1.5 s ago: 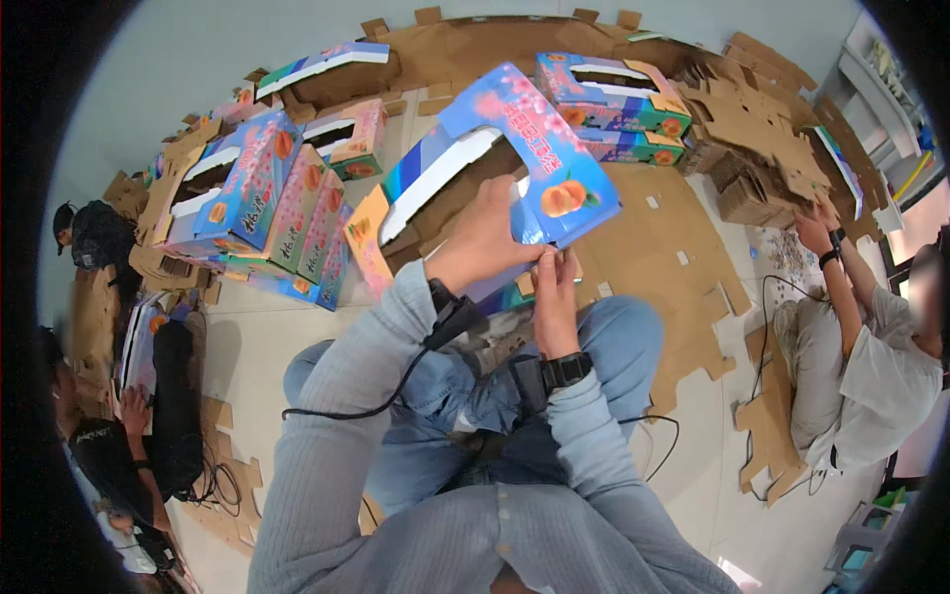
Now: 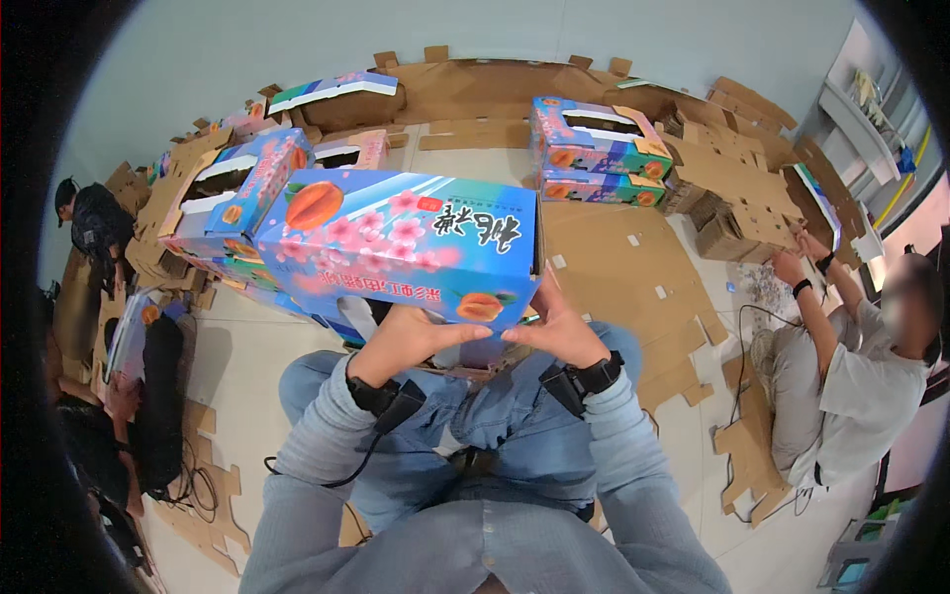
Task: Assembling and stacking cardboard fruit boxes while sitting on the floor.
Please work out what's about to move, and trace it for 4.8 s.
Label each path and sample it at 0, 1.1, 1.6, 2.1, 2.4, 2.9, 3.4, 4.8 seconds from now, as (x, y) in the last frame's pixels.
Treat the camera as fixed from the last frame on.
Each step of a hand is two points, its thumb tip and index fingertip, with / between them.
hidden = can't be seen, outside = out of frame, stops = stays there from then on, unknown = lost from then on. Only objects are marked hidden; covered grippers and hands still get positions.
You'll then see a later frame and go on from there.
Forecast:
colorful peach-print cardboard box: (401, 252) (419, 251) (414, 279) (407, 277) (413, 289) (421, 329) (425, 331) (407, 221)
left hand: (484, 337)/(482, 297) (500, 337)/(503, 320) (480, 355)/(490, 310) (470, 349)/(480, 312) (492, 350)/(504, 311) (421, 324)/(477, 321) (402, 311)/(476, 317) (458, 315)/(454, 303)
right hand: (500, 338)/(516, 252) (524, 338)/(542, 223) (523, 350)/(536, 240) (519, 345)/(534, 237) (529, 363)/(543, 242) (529, 371)/(535, 281) (529, 382)/(534, 296) (549, 300)/(547, 268)

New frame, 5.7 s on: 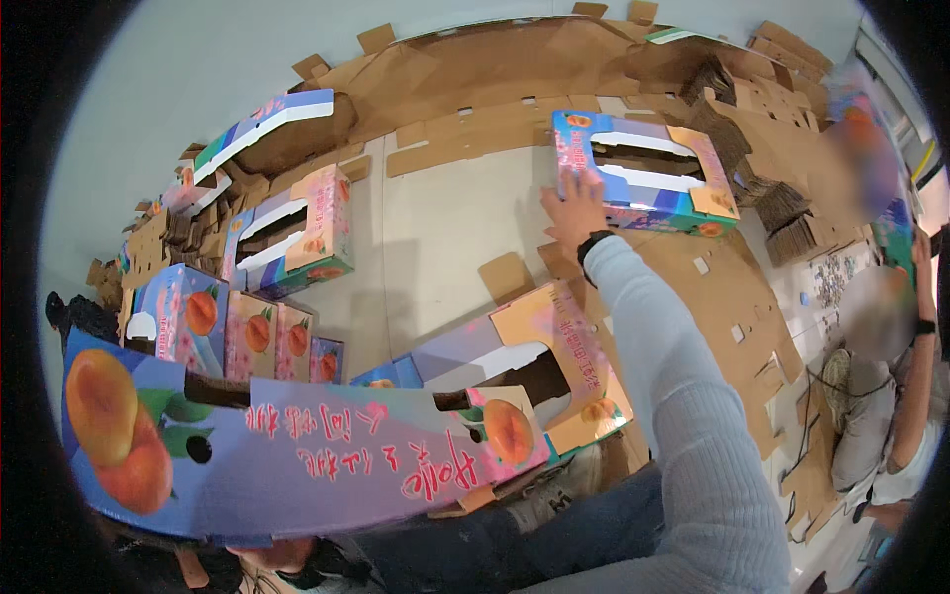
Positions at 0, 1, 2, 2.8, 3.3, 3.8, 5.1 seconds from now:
colorful peach-print cardboard box: hidden (321, 464) (404, 390) (411, 391) (451, 360) (486, 360) (462, 434)
colorful peach-print cardboard box: (644, 174) (714, 283) (721, 327) stops
right hand: (552, 226)/(549, 186) (676, 380)/(662, 324) (551, 568)/(608, 432) (548, 580)/(605, 462) (531, 579)/(614, 469) (587, 320)/(586, 293) (542, 584)/(596, 486)

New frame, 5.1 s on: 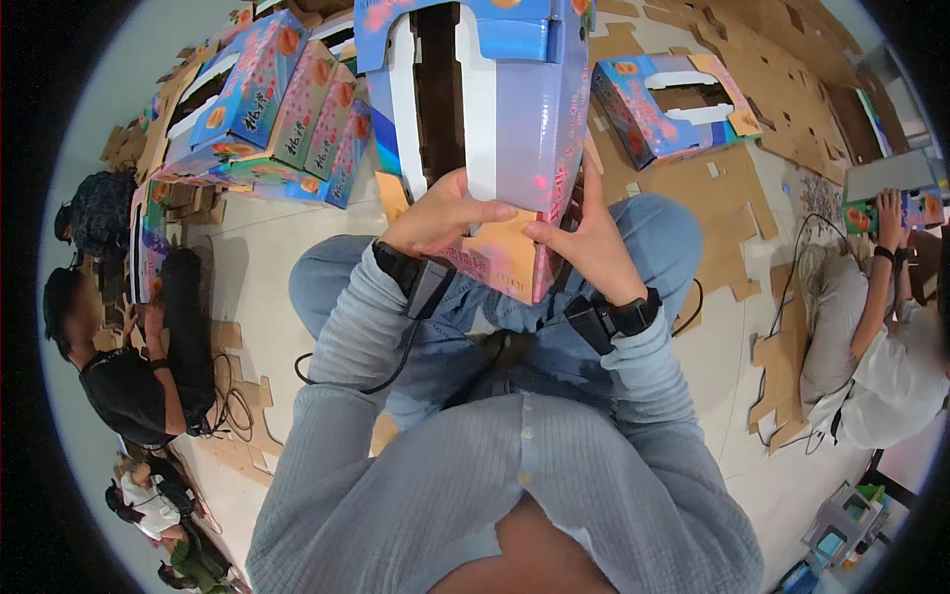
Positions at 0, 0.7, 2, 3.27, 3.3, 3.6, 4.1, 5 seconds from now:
colorful peach-print cardboard box: (475, 126) (467, 139) (523, 85) (696, 87) stops
colorful peach-print cardboard box: (230, 97) (230, 97) (230, 97) (230, 97) (227, 100) (235, 101) (378, 76) (467, 144)
left hand: (510, 210)/(521, 170) (513, 234)/(539, 196) (439, 157)/(415, 128) (293, 110)/(260, 74) (277, 105)/(240, 72) (266, 102)/(235, 82) (473, 164)/(418, 91) (480, 195)/(459, 141)
right hand: (525, 229)/(578, 148) (528, 242)/(585, 157) (588, 132)/(632, 105) (739, 153)/(749, 150) (742, 152)/(756, 150) (678, 136)/(681, 98) (514, 145)/(511, 126) (557, 119)/(555, 103)

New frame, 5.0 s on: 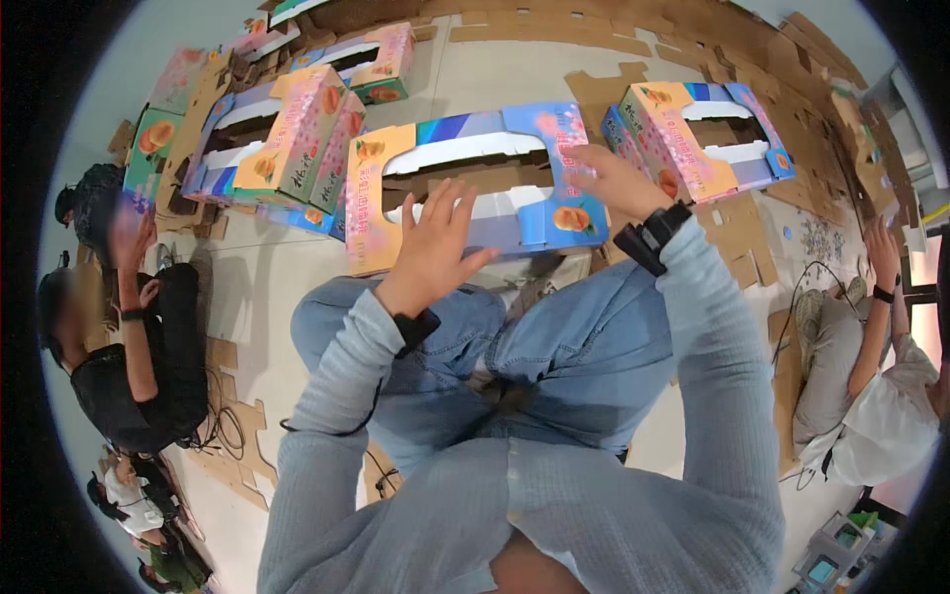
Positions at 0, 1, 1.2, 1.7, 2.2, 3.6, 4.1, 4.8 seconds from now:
colorful peach-print cardboard box: (475, 186) (486, 180) (489, 176) (491, 179) (484, 179) (533, 189) (528, 229) (529, 235)
left hand: (488, 249)/(469, 191) (548, 207)/(533, 171) (523, 164)/(521, 124) (517, 150)/(523, 117) (460, 248)/(454, 191) (551, 269)/(525, 211) (547, 328)/(563, 293) (547, 354)/(577, 304)
right hand: (569, 172)/(567, 152) (555, 240)/(554, 180) (537, 243)/(549, 175) (547, 257)/(540, 187) (547, 198)/(546, 163) (572, 286)/(615, 244) (574, 347)/(642, 281) (578, 357)/(641, 294)

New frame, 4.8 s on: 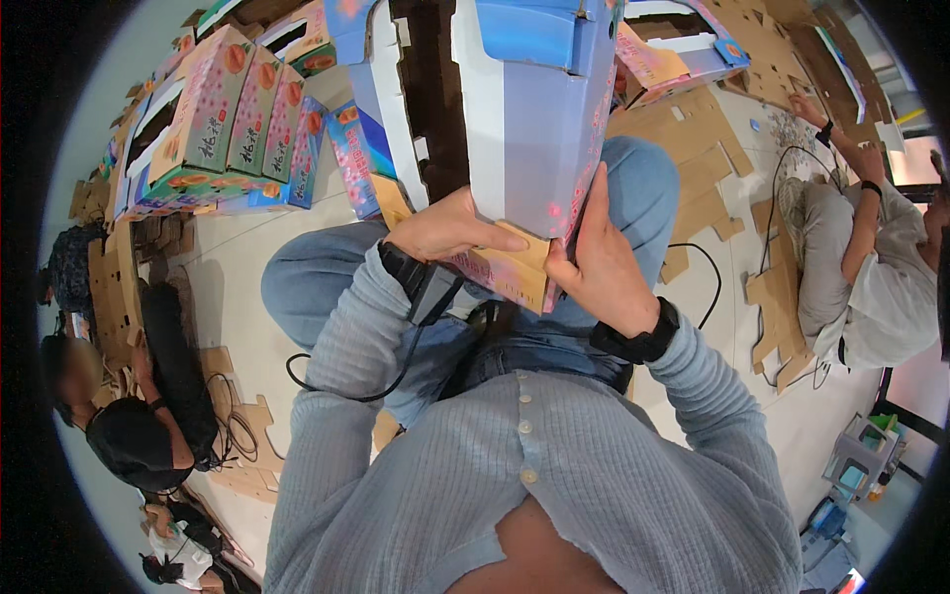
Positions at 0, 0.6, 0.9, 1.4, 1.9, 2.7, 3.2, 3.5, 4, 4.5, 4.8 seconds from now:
colorful peach-print cardboard box: (475, 134) (486, 133) (487, 134) (482, 125) (492, 92) (494, 74) (498, 84) stops
left hand: (518, 247)/(541, 194) (528, 239)/(545, 187) (530, 241)/(547, 195) (528, 248)/(547, 200) (502, 179)/(508, 116) (527, 98)/(540, 46) (546, 112)/(565, 58) (554, 109)/(571, 56) (557, 96)/(568, 49) (565, 115)/(574, 66) (556, 116)/(565, 70)
right hand: (553, 246)/(605, 171) (540, 254)/(609, 160) (535, 248)/(602, 159) (546, 257)/(600, 172) (529, 264)/(599, 179) (606, 153)/(664, 48) (608, 159)/(631, 51) (603, 154)/(628, 51) (603, 147)/(674, 47) (598, 141)/(677, 36) (596, 153)/(682, 50)

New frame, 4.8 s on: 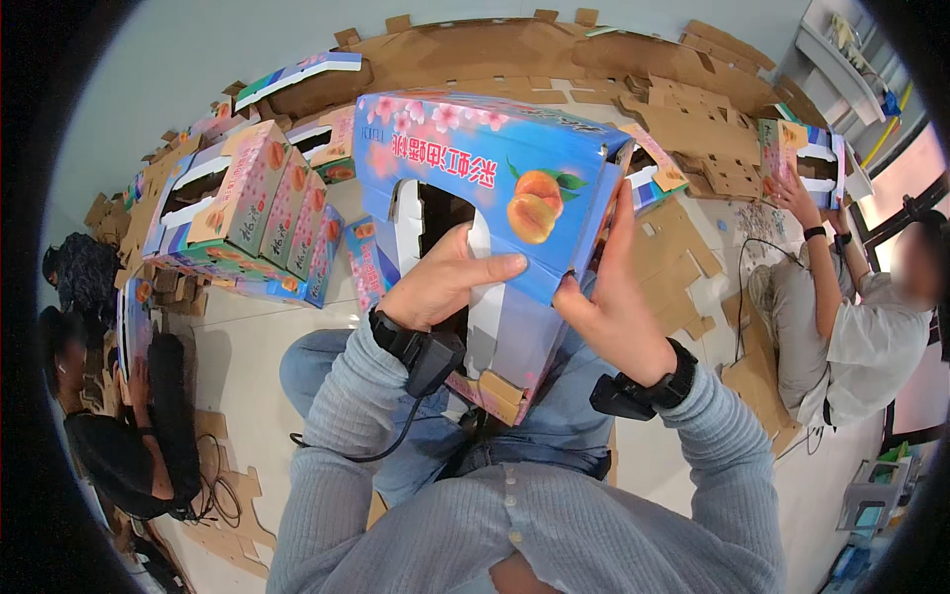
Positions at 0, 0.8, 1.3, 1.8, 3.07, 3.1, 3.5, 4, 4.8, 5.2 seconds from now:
colorful peach-print cardboard box: (487, 238) (489, 239) (501, 238) (510, 237) (474, 194) (474, 199) (459, 216) (446, 215) (436, 213) (434, 194)
left hand: (524, 259)/(536, 219) (524, 259)/(538, 212) (557, 268)/(565, 222) (583, 262)/(583, 216) (371, 262)/(308, 207) (378, 258)/(306, 198) (377, 259)/(326, 199) (377, 276)/(368, 253) (482, 224)/(493, 211) (469, 177)/(477, 165)
right hand: (556, 282)/(623, 191) (559, 300)/(624, 188) (539, 300)/(635, 198) (576, 277)/(643, 200) (654, 251)/(696, 209) (652, 246)/(697, 198) (585, 213)/(579, 164) (564, 222)/(540, 189) (557, 211)/(551, 154) (551, 288)/(557, 222)

